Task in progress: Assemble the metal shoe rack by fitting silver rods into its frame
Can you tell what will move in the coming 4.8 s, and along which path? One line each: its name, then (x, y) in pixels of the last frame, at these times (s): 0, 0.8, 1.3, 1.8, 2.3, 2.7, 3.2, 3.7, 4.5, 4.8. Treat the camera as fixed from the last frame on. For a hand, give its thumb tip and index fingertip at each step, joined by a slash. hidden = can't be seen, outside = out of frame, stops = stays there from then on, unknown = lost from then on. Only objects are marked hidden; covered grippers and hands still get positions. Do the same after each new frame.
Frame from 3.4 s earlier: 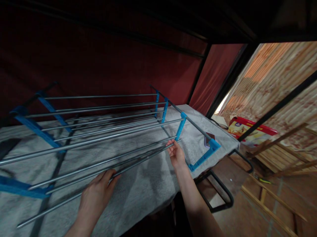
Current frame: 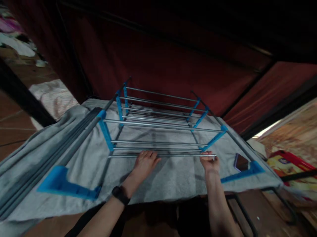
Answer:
left hand: (157, 158)/(155, 156) (151, 155)/(149, 152) (152, 156)/(150, 154) (151, 156)/(150, 155) (151, 155)/(151, 154) (153, 155)/(153, 155) (154, 155)/(153, 155) (152, 157)/(153, 154) (148, 155)/(147, 152) (151, 156)/(148, 152)
right hand: (215, 154)/(214, 154) (211, 145)/(211, 145) (212, 146)/(212, 145) (213, 146)/(213, 144) (213, 145)/(214, 143) (214, 146)/(215, 141) (214, 147)/(215, 142) (213, 147)/(214, 144) (218, 147)/(217, 149) (218, 150)/(218, 150)

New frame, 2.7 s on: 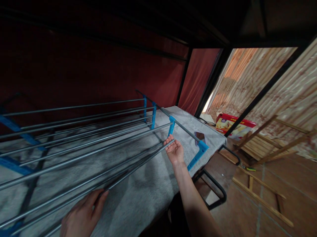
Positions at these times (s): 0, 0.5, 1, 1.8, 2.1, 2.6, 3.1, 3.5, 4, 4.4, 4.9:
silver metal rod: (123, 178) (123, 178) (124, 179) (120, 179) (124, 179) (126, 179) (127, 180) (126, 181) (123, 183) (121, 186) (124, 184)
left hand: (103, 197)/(106, 193) (104, 196)/(105, 193) (104, 199)/(107, 191) (95, 201)/(95, 195) (102, 198)/(99, 192) (106, 195)/(104, 194) (109, 195)/(106, 198) (109, 196)/(105, 198) unknown
right hand: (173, 141)/(172, 136) (174, 141)/(172, 137) (173, 141)/(173, 139) (178, 140)/(177, 141) (179, 141)/(178, 142) (178, 141)/(174, 144) (156, 151)/(156, 155) (159, 150)/(160, 154) (162, 149)/(163, 152) (180, 147)/(177, 148) (180, 146)/(180, 150)

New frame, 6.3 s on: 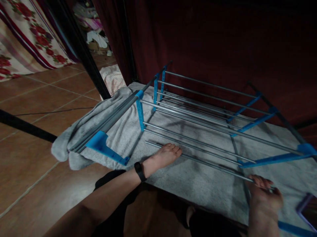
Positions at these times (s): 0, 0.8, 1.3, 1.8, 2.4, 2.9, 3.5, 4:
silver metal rod: (193, 159) (194, 157) (195, 158) (193, 157) (186, 155) (183, 153) (180, 149) (180, 148)
left hand: (176, 154)/(179, 152) (183, 157)/(181, 150) (183, 158)/(182, 149) (179, 154)/(178, 151) (176, 155)/(171, 152) (170, 151)/(167, 149) (163, 144)/(163, 142) (166, 143)/(163, 143)
right hand: (276, 189)/(276, 188) (270, 188)/(272, 185) (271, 191)/(272, 186) (274, 190)/(267, 185) (250, 179)/(250, 174) (230, 169)/(233, 167) (230, 163)/(233, 163) (231, 163)/(233, 162)

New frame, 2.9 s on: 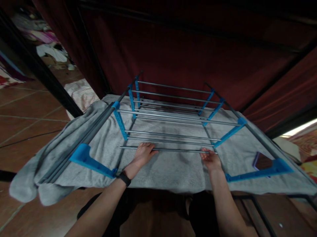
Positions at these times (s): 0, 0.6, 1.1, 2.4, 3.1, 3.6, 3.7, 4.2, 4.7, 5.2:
left hand: (157, 152)/(154, 151) (149, 147)/(149, 146) (151, 146)/(149, 147) (150, 148)/(149, 149) (154, 148)/(152, 148) (143, 147)/(143, 148) (141, 147)/(142, 148) (143, 151)/(145, 150) (146, 150)/(149, 149) (143, 148)/(147, 147)
right hand: (207, 152)/(209, 150) (206, 147)/(207, 146) (207, 147)/(208, 146) (206, 147)/(207, 146) (217, 149)/(214, 146) (218, 151)/(219, 148) (218, 151)/(219, 148) (221, 156)/(219, 150) (221, 156)/(219, 148) (220, 155)/(217, 147)

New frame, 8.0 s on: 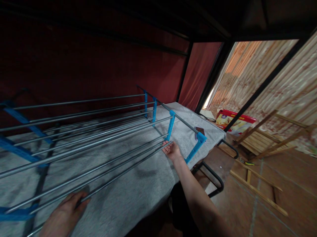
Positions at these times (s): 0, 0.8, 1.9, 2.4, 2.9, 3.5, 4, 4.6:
silver metal rod: (123, 174) (129, 174) (131, 173) (130, 171) (130, 172) (133, 171) (132, 172) (128, 172)
left hand: (84, 198)/(87, 197) (101, 189)/(96, 193) (112, 185)/(107, 187) (111, 183)/(104, 187) (109, 184)/(108, 186) (118, 182)/(112, 182) (114, 185)/(113, 183) (108, 186)/(105, 187)
right hand: (172, 142)/(168, 142) (180, 148)/(182, 148) (179, 148)/(179, 147) (178, 144)/(180, 145) (181, 145)/(181, 144) (183, 146)/(181, 143) (181, 147)/(180, 142) (177, 142)/(176, 141)

